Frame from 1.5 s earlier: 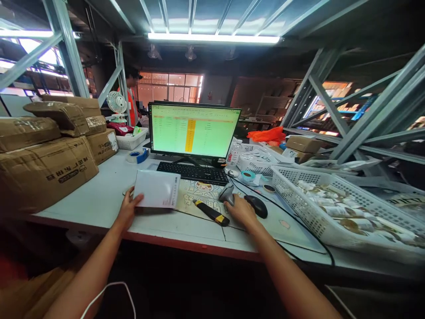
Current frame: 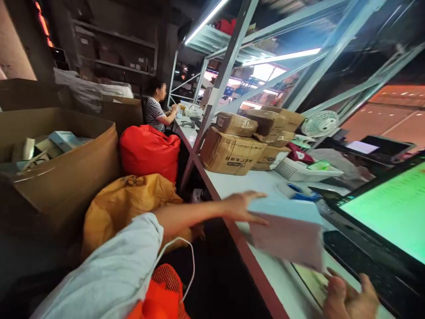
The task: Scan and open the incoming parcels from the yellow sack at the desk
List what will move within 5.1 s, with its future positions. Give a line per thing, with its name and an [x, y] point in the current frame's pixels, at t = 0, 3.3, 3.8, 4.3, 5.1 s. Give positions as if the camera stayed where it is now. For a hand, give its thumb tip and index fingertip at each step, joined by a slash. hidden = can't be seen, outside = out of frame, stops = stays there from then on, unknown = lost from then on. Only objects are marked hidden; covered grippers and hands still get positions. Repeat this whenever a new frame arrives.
taped brown cardboard parcel: hidden hidden [171, 206] [264, 193] [310, 273]

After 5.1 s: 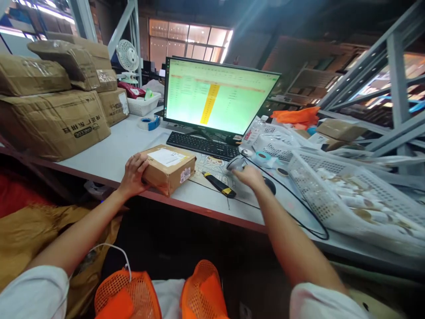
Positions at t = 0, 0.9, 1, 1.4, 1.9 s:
taped brown cardboard parcel: [167, 168] [176, 162] [177, 158] stops
gray barcode scanner: [238, 165] [238, 154] [239, 157] [244, 170] [244, 170]
left hand: [152, 181]/[149, 160] [163, 165]/[177, 139] [169, 158]/[176, 131] [167, 161]/[163, 152] [167, 164]/[164, 157]
right hand: [233, 170]/[240, 173] [227, 159]/[236, 164] unknown

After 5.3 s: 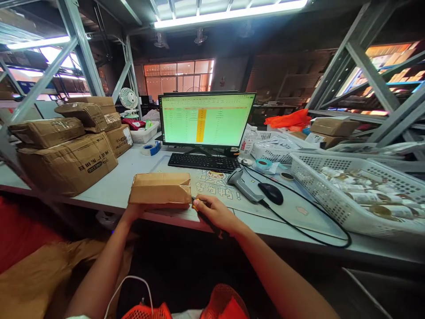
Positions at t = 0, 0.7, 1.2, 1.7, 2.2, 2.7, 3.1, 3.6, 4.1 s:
taped brown cardboard parcel: [161, 191] [160, 186] [158, 184] [155, 183] [163, 184] [176, 175] [175, 174] [168, 170] [159, 170]
black and yellow utility knife: [207, 218] [224, 203] [223, 206] [221, 203] [221, 199] [214, 168] [200, 168] [196, 169] [187, 169]
left hand: [156, 202]/[151, 191] [154, 193]/[151, 190] unknown
right hand: [193, 200]/[199, 211] [215, 189]/[216, 190] [214, 191]/[214, 191] [213, 190]/[213, 190] [215, 187]/[215, 186] [209, 167]/[203, 166] [193, 170]/[190, 170] [192, 171]/[189, 170] [184, 171]/[183, 173]

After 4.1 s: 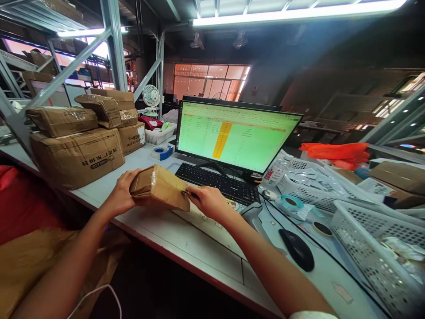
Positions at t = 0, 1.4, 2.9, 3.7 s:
taped brown cardboard parcel: [159, 188] [158, 191] [176, 207] [175, 209]
black and yellow utility knife: [191, 196] [180, 193] [214, 218] [214, 218]
left hand: [152, 200]/[145, 171] [150, 201]/[143, 176] [179, 204]/[174, 197] [183, 208]/[176, 198]
right hand: [188, 195]/[187, 196] [185, 193]/[183, 194] [177, 191]/[173, 182] [180, 181]/[186, 191]

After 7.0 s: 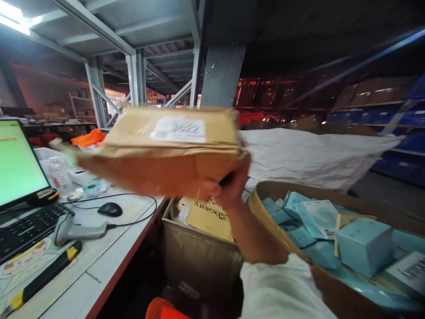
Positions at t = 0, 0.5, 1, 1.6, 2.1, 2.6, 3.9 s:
gray barcode scanner: [76, 230] [76, 230] [72, 229] [57, 224] outside [75, 222] hidden
right hand: [198, 158]/[222, 125] [186, 155]/[187, 152] [78, 242]/[77, 227] [56, 236]/[73, 230] outside/[29, 251] [73, 225]/[81, 215] unknown

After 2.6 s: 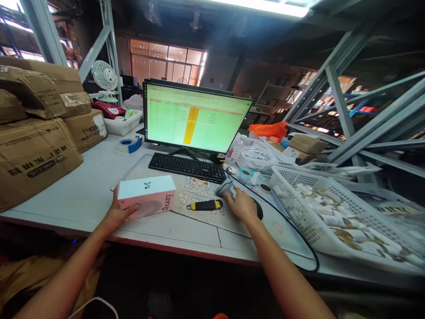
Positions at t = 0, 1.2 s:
left hand: [140, 199]/[127, 180] [118, 220]/[108, 198]

